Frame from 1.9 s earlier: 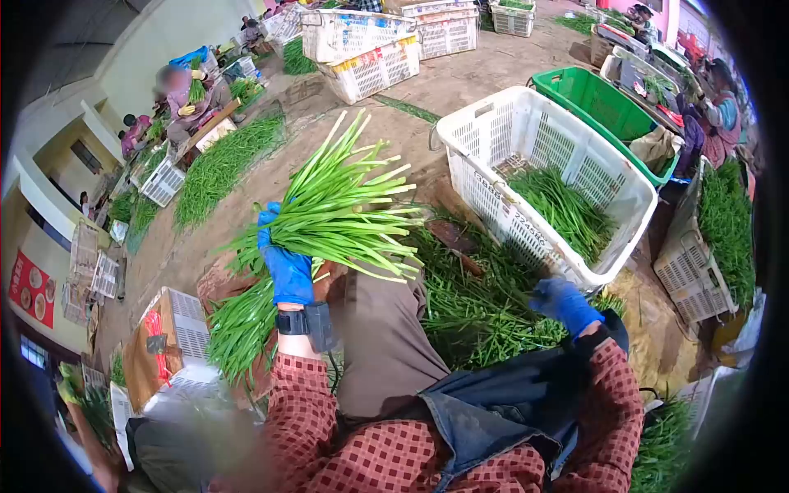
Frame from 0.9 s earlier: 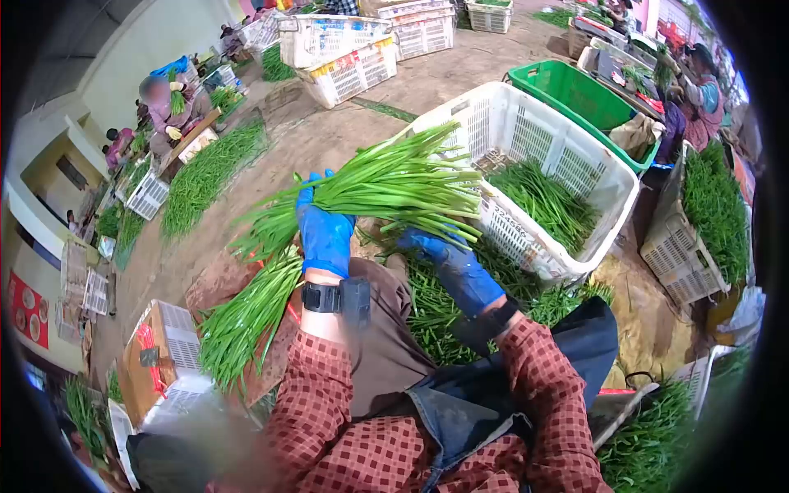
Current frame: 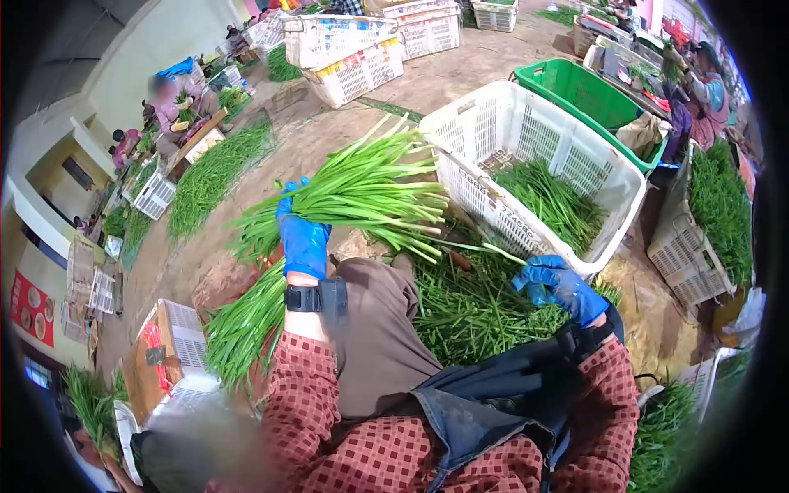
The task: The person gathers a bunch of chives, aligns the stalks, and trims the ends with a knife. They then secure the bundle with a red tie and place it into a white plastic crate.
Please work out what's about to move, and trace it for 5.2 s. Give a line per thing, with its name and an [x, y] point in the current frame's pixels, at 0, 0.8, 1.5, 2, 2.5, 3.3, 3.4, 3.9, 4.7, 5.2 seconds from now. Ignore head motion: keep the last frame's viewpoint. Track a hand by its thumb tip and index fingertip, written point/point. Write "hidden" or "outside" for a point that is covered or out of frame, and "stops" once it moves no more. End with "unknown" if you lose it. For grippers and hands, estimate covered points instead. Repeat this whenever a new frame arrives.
bunch of green chives: [345, 200] [363, 201] [337, 188] [490, 280] [460, 291] [426, 327] [425, 333] [442, 338] [393, 316] [397, 273]
left hand: [288, 191]/[291, 184] [305, 184]/[309, 177] [392, 173]/[399, 163] [488, 277]/[521, 266] [397, 264]/[417, 235] [421, 279]/[427, 252] [422, 276]/[427, 252] [450, 290]/[451, 254] [376, 239]/[388, 227] [346, 216]/[357, 171]
right hand: [533, 266]/[523, 275] [430, 275]/[426, 253] [457, 201]/[403, 207] [507, 209]/[497, 213] [467, 315]/[455, 277] [441, 362]/[436, 312] [442, 340]/[432, 289] [421, 238]/[426, 237] [348, 235]/[360, 177] [392, 287]/[379, 243]

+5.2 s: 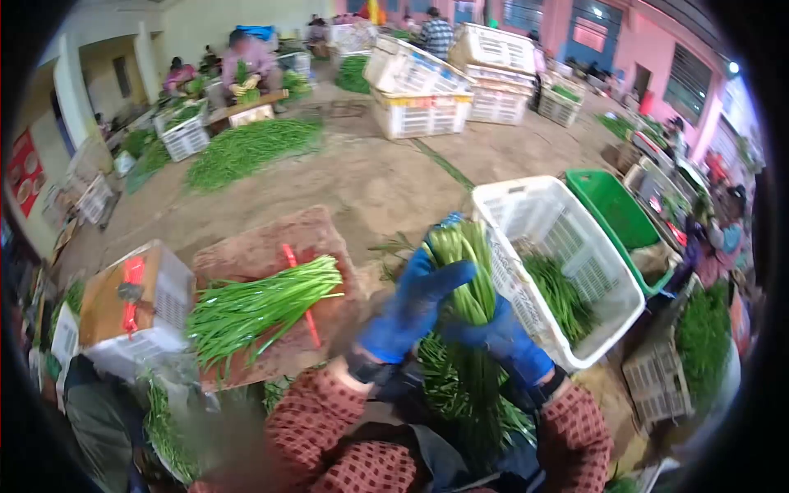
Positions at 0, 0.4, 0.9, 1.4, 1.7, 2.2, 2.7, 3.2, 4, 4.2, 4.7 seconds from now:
bunch of green chives: [471, 323] [463, 340] [454, 345] [467, 360] [469, 359] [483, 370] [476, 357] [473, 358] [479, 306] [483, 295] [422, 286]
left hand: [466, 266]/[469, 228] [452, 316]/[465, 272] [470, 317]/[483, 273] [487, 346]/[508, 311] [494, 338]/[511, 301] [509, 342]/[518, 315] [493, 316]/[503, 286] [497, 332]/[507, 299] [488, 257]/[485, 250] [470, 315]/[468, 250] [431, 258]/[444, 230]
right hand: [455, 333]/[452, 292] [453, 360]/[434, 326] [500, 313]/[499, 261] [472, 298]/[471, 281] [525, 281]/[530, 281] [482, 294]/[468, 279] [492, 298]/[493, 283] [486, 291]/[487, 289] [455, 346]/[476, 304] [472, 329]/[472, 307] [512, 329]/[496, 305]

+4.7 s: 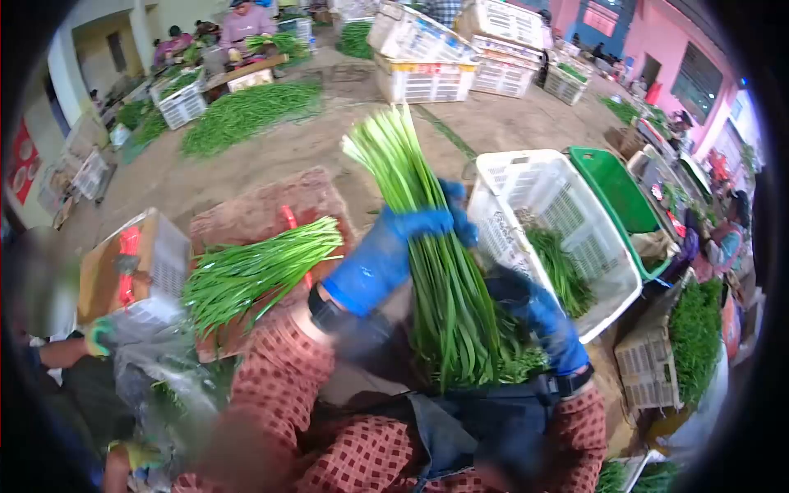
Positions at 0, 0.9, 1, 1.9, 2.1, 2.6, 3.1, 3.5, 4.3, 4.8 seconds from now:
bunch of green chives: [434, 246] [314, 259] [321, 265] [260, 238] [265, 251] [267, 256] [268, 252] [296, 253] hidden hidden
left hand: [445, 217]/[458, 189] [357, 265]/[364, 247] [358, 277]/[368, 255] [301, 237]/[287, 214] [312, 249]/[294, 216] [308, 269]/[299, 221] [312, 267]/[300, 221] [302, 267]/[300, 213] [409, 255]/[414, 208] [601, 357]/[618, 344]
right hand: [521, 296]/[504, 272] [397, 221]/[411, 185] [394, 222]/[408, 193] [503, 294]/[503, 284] [508, 277]/[507, 270] [378, 216]/[368, 217] [350, 197]/[343, 190] [553, 245]/[545, 240] [542, 426]/[545, 449] [528, 426]/[527, 442]

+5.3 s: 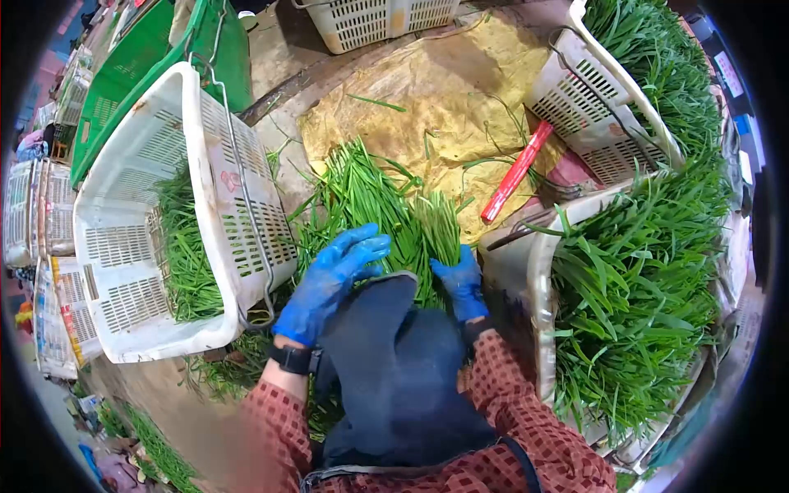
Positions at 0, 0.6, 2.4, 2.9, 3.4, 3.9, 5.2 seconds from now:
bunch of green chives: [441, 240] [387, 243] [277, 315] [122, 423] [201, 470] [216, 471] hidden
left hand: [374, 248]/[376, 231] [390, 239]/[396, 234] [196, 365]/[182, 346] unknown
right hand: [432, 262]/[447, 253] [403, 279]/[414, 265] [385, 242]/[371, 225] [366, 175]/[356, 166] [375, 293]/[375, 288] [407, 275]/[406, 267] outside

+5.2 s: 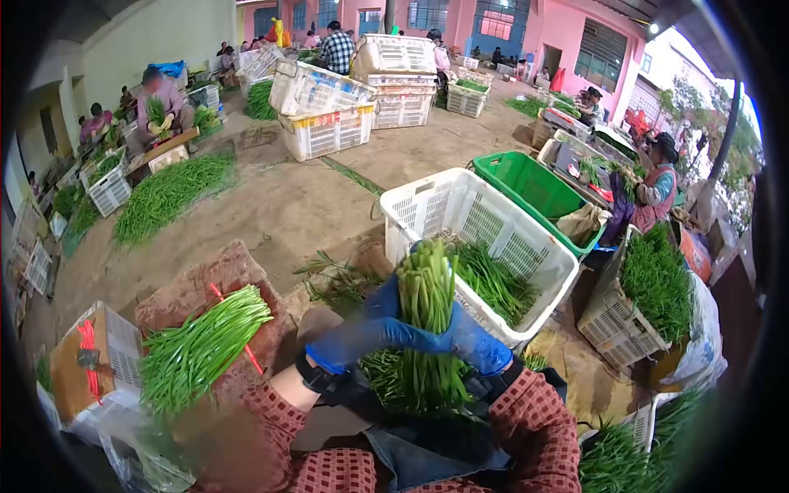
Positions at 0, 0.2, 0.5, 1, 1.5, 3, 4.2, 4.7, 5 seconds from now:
bunch of green chives: [428, 327] [415, 340] [409, 343] [421, 342] [446, 305] [419, 273] [343, 294] [359, 290] [343, 290]
left hand: [433, 331]/[423, 253] [426, 334]/[424, 280] [432, 330]/[433, 285] [439, 319]/[439, 293] [449, 308]/[422, 237] [425, 293]/[427, 236] [297, 250]/[305, 240] [319, 259]/[316, 245] [295, 269]/[290, 258]
right hand: [408, 340]/[408, 283] [403, 365]/[388, 310] [438, 340]/[426, 293] [433, 286]/[428, 245] [438, 307]/[436, 270] [430, 291]/[443, 256] [472, 298]/[461, 295] [447, 326]/[440, 314] [473, 329]/[468, 331]

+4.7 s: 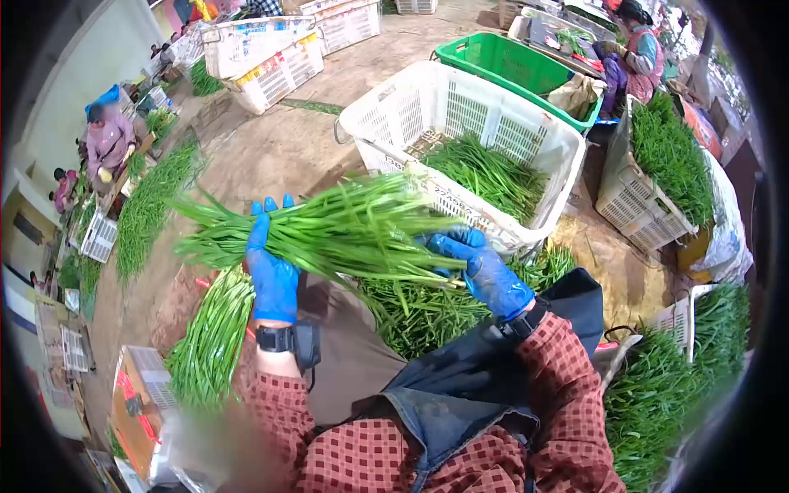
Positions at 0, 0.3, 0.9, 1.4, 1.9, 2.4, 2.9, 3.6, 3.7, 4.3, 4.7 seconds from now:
bunch of green chives: [323, 234] [312, 237] [302, 245] [303, 247] [300, 243] [296, 234] [296, 234] [298, 259] [305, 258] [284, 249] [290, 246]
left hand: [263, 218]/[260, 202] [251, 235]/[245, 225] [235, 251]/[235, 243] [243, 248]/[247, 243] [235, 252]/[240, 242] [231, 246]/[238, 235] [223, 245]/[232, 238] [208, 249]/[221, 253] [217, 242]/[225, 246] [216, 240]/[214, 239] [222, 240]/[217, 235]
right hand: [434, 254]/[423, 238] [475, 243]/[470, 246] [444, 230]/[446, 237] [387, 258]/[389, 242] [451, 246]/[446, 236] [447, 243]/[443, 249] [441, 238]/[433, 255] [441, 254]/[430, 243] [414, 253]/[401, 247] [442, 264]/[439, 251] [469, 233]/[466, 237]

